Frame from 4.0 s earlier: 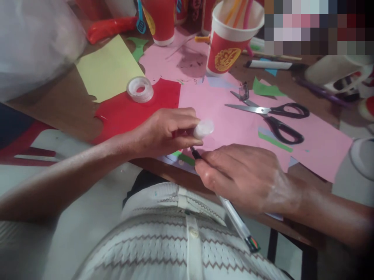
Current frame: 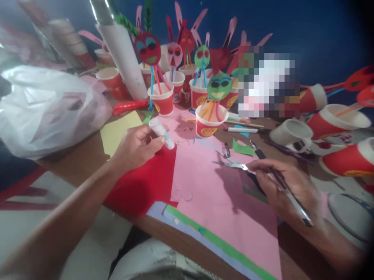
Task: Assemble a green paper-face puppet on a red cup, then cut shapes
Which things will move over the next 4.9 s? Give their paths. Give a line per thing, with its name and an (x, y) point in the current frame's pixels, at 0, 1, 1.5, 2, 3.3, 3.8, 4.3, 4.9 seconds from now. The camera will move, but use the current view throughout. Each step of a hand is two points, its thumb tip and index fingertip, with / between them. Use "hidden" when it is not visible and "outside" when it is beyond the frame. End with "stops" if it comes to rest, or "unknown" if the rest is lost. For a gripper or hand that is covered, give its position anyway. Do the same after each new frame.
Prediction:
white glue stick: (161, 133) (177, 126) stops
clear pen with black grip: (282, 185) (261, 179) (273, 161) (286, 153) (265, 167) (259, 173) (262, 174) (258, 142)
pen cap: (227, 149) (227, 149) (227, 149) (227, 149) (205, 159) (208, 164) (209, 168) (235, 130)
left hand: (163, 139)/(166, 137) (177, 130)/(175, 129) unknown
right hand: (254, 171)/(249, 166) (251, 175)/(242, 168) (258, 161)/(257, 149) (270, 159)/(270, 142) (269, 165)/(260, 169) (250, 170)/(250, 174) (260, 168)/(254, 173) (276, 146)/(260, 143)

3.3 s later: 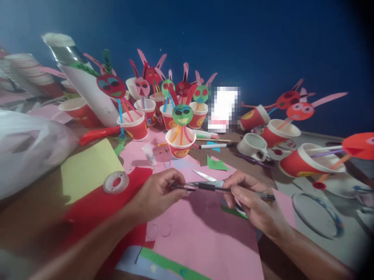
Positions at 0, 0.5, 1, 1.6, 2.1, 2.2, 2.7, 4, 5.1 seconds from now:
clear pen with black grip: (229, 191) (227, 198) (228, 200) (225, 162) (223, 165) (223, 162) stops
pen cap: (180, 186) (182, 194) (183, 198) (204, 154) (202, 158) (204, 153) stops
black-handled scissors: (219, 183) (219, 183) (219, 183) (219, 183) (219, 183) (219, 183) (221, 188) (226, 184) (202, 208)
left hand: (185, 193)/(183, 190) (189, 199)/(186, 197) (188, 200)/(190, 197) (181, 185)/(188, 190) (181, 185)/(184, 194) (180, 184)/(178, 199) (182, 187)/(170, 204) (165, 176)/(163, 193) (120, 237)/(131, 217)
right hand: (232, 187)/(227, 192) (220, 194)/(220, 199) (226, 192)/(222, 197) (239, 164)/(227, 162) (233, 169)/(227, 164) (231, 172)/(223, 170) (227, 180)/(223, 181) (242, 197)/(227, 183) (218, 231)/(203, 204)

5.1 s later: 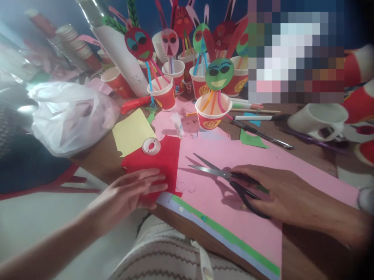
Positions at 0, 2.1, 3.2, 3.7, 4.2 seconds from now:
black-handled scissors: (227, 176) (230, 230) (214, 220) (217, 224) (217, 227)
pink paper sheet: (222, 194) (208, 177) (218, 182) (216, 182) (218, 185)
left hand: (156, 182)/(163, 171) (181, 186)/(188, 209) (197, 201)/(203, 213) (196, 203)/(202, 215) (190, 208)/(193, 223)
right hand: (241, 197)/(229, 173) (254, 278)/(219, 221) (220, 254)/(204, 230) (222, 260)/(207, 231) (221, 263)/(207, 236)

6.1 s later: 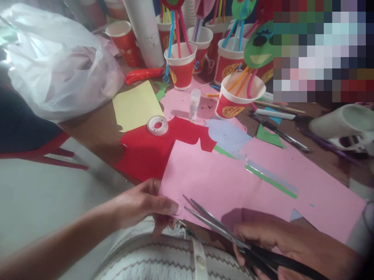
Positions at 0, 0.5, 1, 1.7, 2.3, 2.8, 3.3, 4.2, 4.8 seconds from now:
black-handled scissors: (237, 242) (230, 240) (230, 239) (231, 237) (229, 237) (228, 236) (229, 237) (244, 179) (252, 157)
pink paper sheet: (222, 188) (225, 189) (228, 191) (229, 192) (225, 188) (221, 187) (226, 193) (225, 179) (225, 179)
small pink paper piece with drawn circles: hidden hidden hidden hidden hidden hidden (185, 215) (202, 181) (213, 161)
left hand: (179, 209)/(177, 226) (182, 216)/(171, 233) (184, 219)/(171, 230) (187, 214)/(172, 225) (190, 206)/(183, 228) (193, 212)/(185, 233) (199, 221)/(196, 238) (196, 206)/(199, 213) (220, 154)/(223, 169)

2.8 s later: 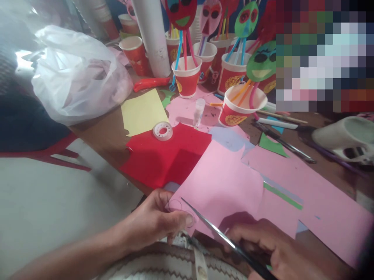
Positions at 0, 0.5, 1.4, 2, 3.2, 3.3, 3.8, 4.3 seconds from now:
black-handled scissors: (231, 245) (232, 246) (247, 187) (255, 165) (231, 157) (230, 159) (230, 162) (228, 160)
pink paper sheet: (224, 194) (228, 201) (225, 186) stops
small pink paper piece with drawn circles: hidden (188, 220) (206, 187) (217, 167) (208, 133) (207, 134) (208, 138) (207, 138)
left hand: (196, 217)/(188, 239) (202, 227)/(198, 244) (199, 212)/(202, 220) (223, 162)/(226, 176) (222, 138)/(218, 144) (221, 140)/(217, 145) (217, 147)/(217, 148) (218, 147)/(218, 148)
right hand: outside/(228, 268) outside/(233, 270) (253, 207)/(250, 184) (260, 181)/(256, 170) (222, 180)/(213, 164) (216, 177)/(211, 166) (219, 174)/(214, 170) (220, 175)/(212, 165)

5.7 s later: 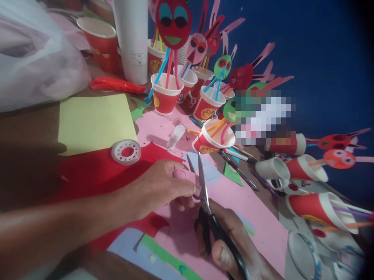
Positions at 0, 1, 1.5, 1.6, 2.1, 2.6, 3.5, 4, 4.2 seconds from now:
small pink paper piece with drawn circles: (187, 180) (191, 175) (187, 174) stops
left hand: (198, 190)/(201, 201) (208, 185)/(204, 193) (196, 186)/(199, 195) (196, 186)/(199, 195) (199, 186)/(199, 194) (199, 187)/(195, 195) (199, 188)/(195, 194) (196, 189)/(190, 195) (195, 190)/(188, 197)
right hand: (212, 249)/(188, 221) (218, 252)/(200, 230) (212, 257)/(196, 213) (213, 255)/(194, 209) (215, 254)/(198, 235) (214, 254)/(198, 238) (215, 251)/(197, 240) (215, 258)/(204, 241) (216, 261)/(204, 243)

